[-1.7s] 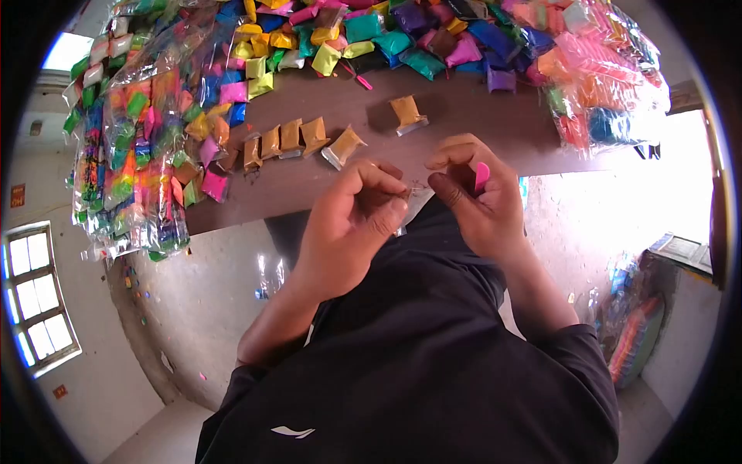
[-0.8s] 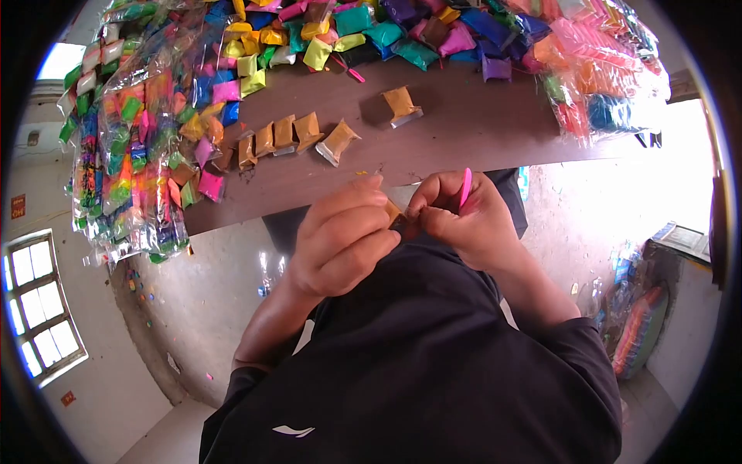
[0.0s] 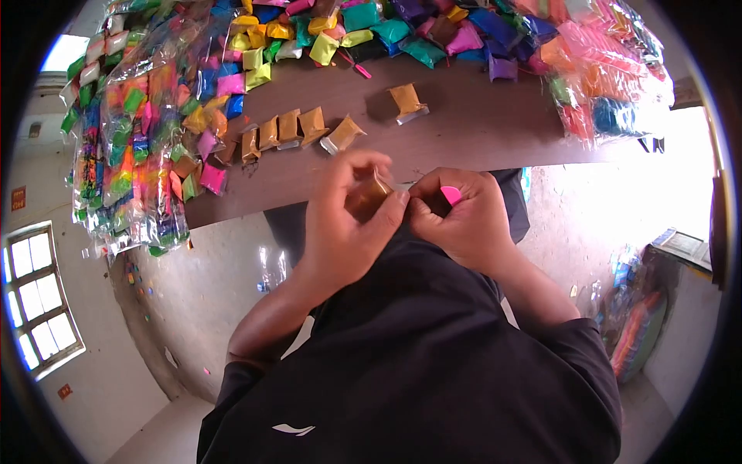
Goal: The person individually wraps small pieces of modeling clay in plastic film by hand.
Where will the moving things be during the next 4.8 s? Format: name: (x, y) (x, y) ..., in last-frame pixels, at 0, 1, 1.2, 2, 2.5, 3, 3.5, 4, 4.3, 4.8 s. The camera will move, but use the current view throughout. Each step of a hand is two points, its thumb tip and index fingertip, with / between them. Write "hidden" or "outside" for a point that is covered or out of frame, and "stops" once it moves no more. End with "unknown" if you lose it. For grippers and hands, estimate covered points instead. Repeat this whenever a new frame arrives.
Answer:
pink plastic clay tool: (450, 195) (416, 202) (418, 204) (410, 220) (406, 227) (410, 226) (414, 233) (459, 201) (419, 202) (418, 211)
left hand: (400, 194)/(386, 177) (379, 197)/(391, 188) (378, 196)/(388, 187) (395, 206)/(393, 205) (398, 209)/(390, 208) (403, 209)/(394, 208) (408, 214)/(398, 211) (399, 200)/(392, 198) (394, 200)/(387, 198) (389, 199)/(387, 199)
right hand: (415, 203)/(417, 203) (431, 205)/(435, 205) (436, 208)/(438, 208) (427, 220)/(422, 225) (423, 226)/(413, 217) (426, 223)/(420, 218) (422, 238)/(415, 232) (433, 216)/(426, 209) (427, 213)/(420, 220) (427, 216)/(425, 225)

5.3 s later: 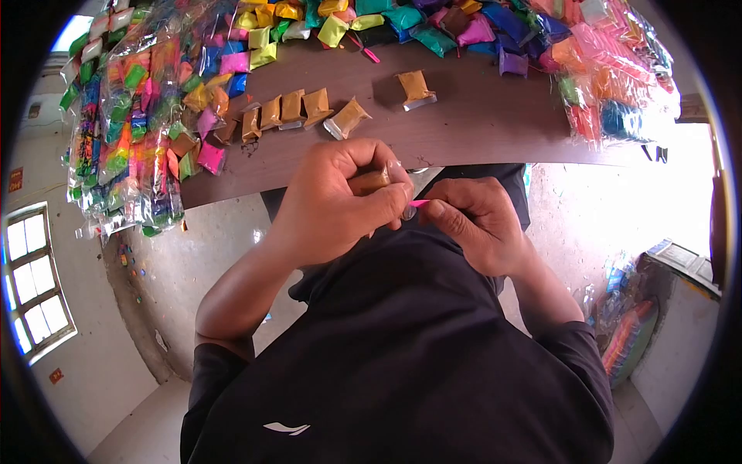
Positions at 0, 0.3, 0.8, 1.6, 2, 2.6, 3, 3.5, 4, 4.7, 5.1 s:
pink plastic clay tool: (420, 203) (416, 209) (415, 205) (411, 216) (435, 215) (449, 192) (473, 185) (448, 160) (454, 93) (434, 146) (377, 126)
tan clay packet: (370, 182) (371, 185) (372, 182) (375, 181) (363, 175) (366, 179) (364, 176) (360, 160) (343, 94) (367, 126) (364, 112)
left hand: (403, 188)/(399, 190) (408, 191)/(398, 193) (408, 189)/(399, 191) (409, 195)/(400, 194) (398, 180)/(388, 180) (394, 182)/(388, 180) (396, 175)/(389, 175) (361, 156)/(373, 134) (348, 97)/(344, 83) (330, 144)/(344, 117) (333, 119)/(338, 83)
right hand: (431, 205)/(429, 214) (431, 213)/(437, 219) (427, 210)/(427, 217) (424, 219)/(416, 212) (450, 227)/(427, 246) (411, 207)/(415, 208) (431, 189)/(428, 195) (429, 162)/(430, 159) (440, 96)/(441, 92) (428, 142)/(423, 123) (373, 136)/(375, 105)

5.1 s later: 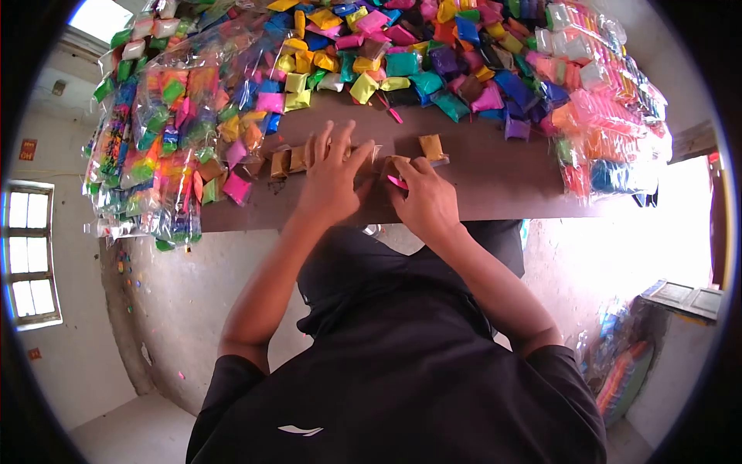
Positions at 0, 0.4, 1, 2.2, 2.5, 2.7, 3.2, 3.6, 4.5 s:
pink plastic clay tool: (398, 182) (418, 163) (435, 149) (431, 223) (521, 136) (478, 113) (520, 172) (517, 181) (517, 179)
tan clay packet: (388, 169) (388, 156) stops
tan clay packet: (431, 147) (428, 149) (423, 151) (414, 150) stops
left hand: (361, 172)/(369, 141) (351, 181)/(354, 145) (378, 176)/(381, 141) (407, 235)/(398, 199) (292, 244)/(284, 248) (401, 276)/(399, 271) (449, 224)/(452, 209) outside outside
right hand: (394, 191)/(398, 163) (411, 165)/(415, 140) (426, 169)/(425, 136) (415, 216)/(395, 203) (508, 126)/(500, 122) (468, 114)/(457, 114) (512, 168)/(510, 157) stops

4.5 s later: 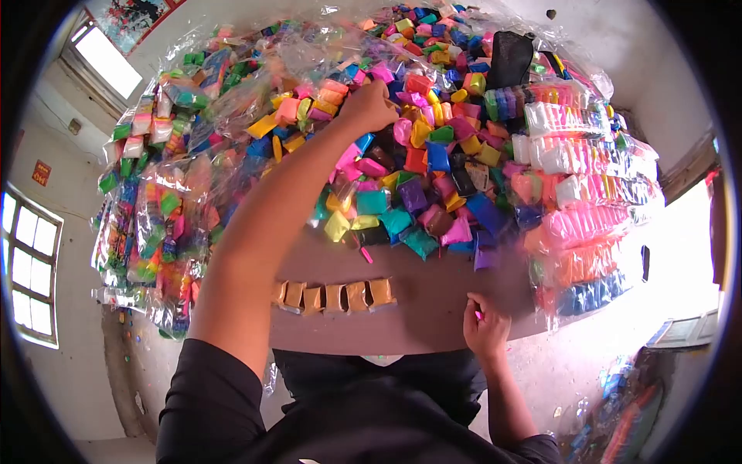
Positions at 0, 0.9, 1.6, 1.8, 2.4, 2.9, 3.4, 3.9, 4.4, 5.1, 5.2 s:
pink plastic clay tool: (479, 316) (392, 373) (395, 392) (399, 396) (404, 397) (410, 401) (408, 411) (411, 413) (400, 416) (418, 409) (419, 404)
tan clay packet: hidden (344, 367) (348, 387) (353, 387) (362, 389) (363, 392) (360, 389) (360, 390) (363, 393) (359, 398) (359, 404)
left hand: (394, 113)/(382, 99) (338, 377)/(341, 364) (345, 394)/(345, 378) (347, 393)/(344, 380) (353, 404)/(343, 381) (354, 405)/(346, 387) (359, 401)/(357, 376) (353, 394)/(354, 371) (356, 396)/(356, 376) (352, 399)/(351, 374) (343, 397)/(347, 376)
right hand: (472, 302)/(471, 296) (352, 373)/(353, 356) (355, 402)/(360, 386) (361, 407)/(365, 380) (366, 400)/(369, 372) (370, 396)/(367, 379) (371, 397)/(372, 381) (381, 398)/(374, 389) stops

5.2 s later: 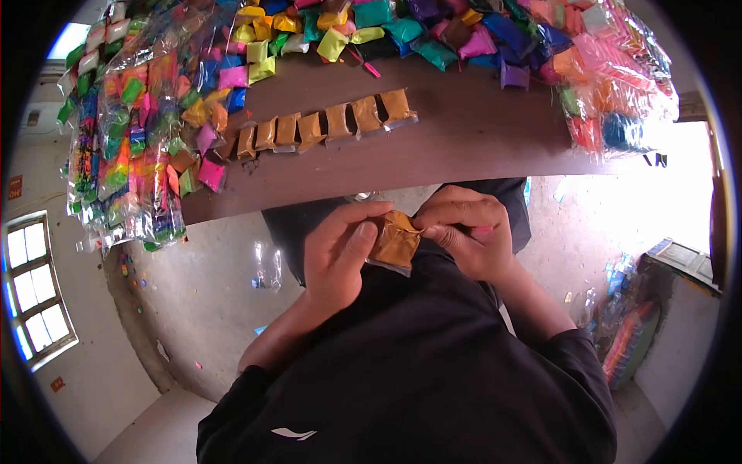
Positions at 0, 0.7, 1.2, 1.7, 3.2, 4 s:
pink plastic clay tool: (480, 231) (475, 214) (457, 226) (450, 237) (445, 230) (431, 227)
tan clay packet: (395, 242) (419, 236) (392, 203) (400, 214) (397, 206) (387, 202)
left hand: (372, 232)/(373, 198) (386, 217)/(386, 209) (395, 209)/(392, 193) (384, 198)/(380, 192) (404, 213)/(403, 204) (398, 202)/(401, 199)
right hand: (423, 232)/(418, 223) (426, 205)/(424, 203) (412, 217)/(409, 192) (402, 227)/(401, 195) (422, 221)/(411, 188) (413, 220)/(396, 189)

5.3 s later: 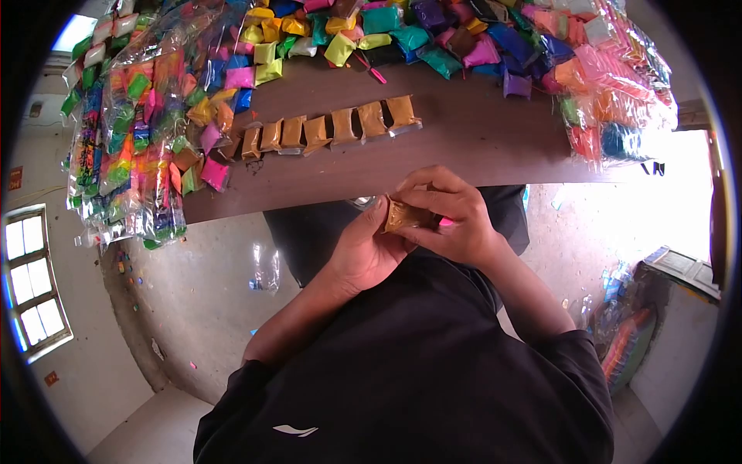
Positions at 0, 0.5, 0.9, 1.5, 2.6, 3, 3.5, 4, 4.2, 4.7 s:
pink plastic clay tool: (446, 223) (444, 221) (454, 208) (476, 214) (478, 215) (479, 203) (482, 204) (474, 147) (467, 143) (452, 190)
tan clay packet: (408, 217) (406, 213) (397, 194) (399, 208) (395, 212) (397, 176) (407, 179) (420, 173) (417, 174) (420, 179)
left hand: (375, 197)/(411, 187) (372, 189)/(409, 186) (388, 194)/(402, 183) (413, 216)/(408, 191) (394, 205)/(402, 179) (396, 216)/(379, 196) (398, 206)/(390, 199) (407, 178)/(396, 151) (408, 177)/(408, 161) (415, 162)/(418, 159)
right hand: (407, 229)/(401, 198) (401, 221)/(400, 193) (417, 215)/(416, 180) (429, 204)/(426, 195) (422, 225)/(419, 210) (420, 197)/(420, 191) (430, 198)/(432, 193) (439, 163)/(440, 168) (437, 151)/(434, 154) (420, 196)/(425, 164)

